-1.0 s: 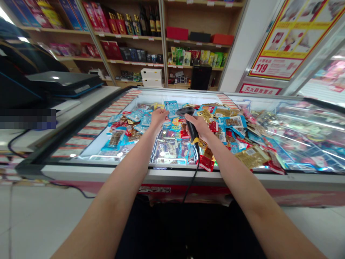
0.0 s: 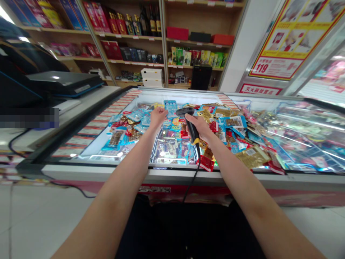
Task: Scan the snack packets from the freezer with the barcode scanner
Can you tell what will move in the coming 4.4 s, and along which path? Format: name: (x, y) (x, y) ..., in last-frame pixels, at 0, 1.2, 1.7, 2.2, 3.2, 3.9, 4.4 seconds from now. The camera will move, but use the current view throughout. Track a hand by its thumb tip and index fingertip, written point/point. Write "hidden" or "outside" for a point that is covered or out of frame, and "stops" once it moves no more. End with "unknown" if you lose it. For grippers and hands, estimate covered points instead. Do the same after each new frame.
blue snack packet: (170, 108) (169, 108) (147, 106) (144, 109) (138, 115) stops
red snack packet: (184, 131) (184, 131) (184, 131) (184, 131) (179, 120) (178, 115) (178, 114)
left hand: (168, 113)/(166, 112) (166, 112)/(164, 112) (141, 107)/(141, 106) (154, 111)/(152, 109) (180, 123)/(175, 119) (176, 118)/(174, 116) (176, 119)/(174, 117)
right hand: (183, 114)/(186, 123) (185, 111)/(186, 122) (189, 108)/(190, 119) stops

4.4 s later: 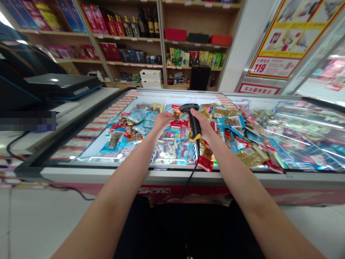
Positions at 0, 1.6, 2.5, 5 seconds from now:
black and yellow barcode scanner: (194, 118) (197, 115) (200, 114) (192, 113)
red snack packet: (176, 115) hidden (146, 116) (146, 116)
right hand: (189, 107)/(188, 118) (197, 102)/(192, 113) (200, 101)/(196, 112) (185, 107)/(190, 112)

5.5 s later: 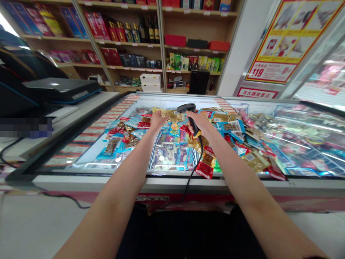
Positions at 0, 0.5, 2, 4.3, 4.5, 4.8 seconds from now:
blue snack packet: hidden (174, 115) hidden (168, 111) (168, 111) (158, 113)

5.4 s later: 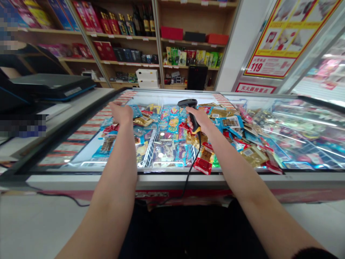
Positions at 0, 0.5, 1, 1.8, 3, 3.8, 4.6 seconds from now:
blue snack packet: hidden hidden (179, 115) (176, 115) (172, 110) (174, 111) (161, 109)
left hand: (125, 109)/(121, 104) (169, 111)/(171, 109) (182, 119)/(180, 119) (176, 119)/(174, 119) (169, 116)/(169, 117) (171, 118)/(170, 117) (154, 106)/(155, 109)
right hand: (185, 108)/(188, 113) (186, 107)/(190, 112) (187, 107)/(189, 112) (186, 108)/(189, 114) (188, 100)/(186, 111) (189, 98)/(186, 110) (192, 96)/(190, 110)

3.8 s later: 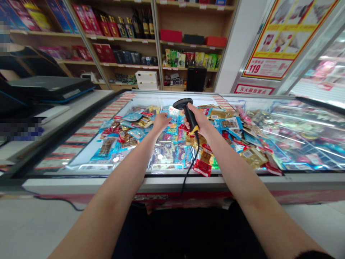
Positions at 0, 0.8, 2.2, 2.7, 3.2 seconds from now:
black and yellow barcode scanner: (189, 112) (191, 111) (199, 109) (204, 107) (201, 108)
blue snack packet: (174, 113) (160, 111) (138, 114) stops
red snack packet: hidden hidden hidden (196, 130) (178, 123)
left hand: (171, 119)/(169, 118) (154, 108)/(154, 111) (195, 128)/(195, 122) (198, 137)/(198, 126) (182, 126)/(182, 123)
right hand: (188, 100)/(185, 112) (191, 98)/(189, 112) (196, 96)/(195, 107) (202, 96)/(200, 105) (198, 98)/(197, 108)

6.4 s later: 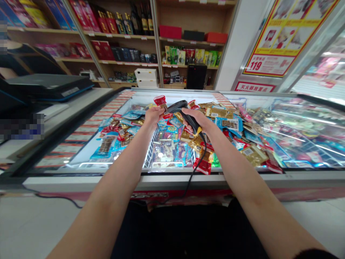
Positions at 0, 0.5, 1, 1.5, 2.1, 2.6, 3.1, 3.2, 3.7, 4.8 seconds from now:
black and yellow barcode scanner: (186, 114) (187, 113) (187, 113) (191, 109) (194, 108) (196, 108) (194, 109) (194, 109) (192, 111) (185, 114)
red snack packet: hidden (160, 103) (159, 104) (150, 111) (141, 118) stops
gold snack packet: (180, 117) (180, 117) (180, 117) (180, 117) (180, 117) (183, 115) (176, 114) (174, 113) (174, 114) (164, 107)
right hand: (179, 108)/(183, 117) (180, 108)/(184, 116) (180, 108)/(184, 116) (186, 102)/(188, 111) (189, 98)/(190, 109) (191, 97)/(192, 108) (189, 99)/(192, 109) (189, 100)/(191, 109) (186, 103)/(189, 111) (179, 108)/(182, 116)

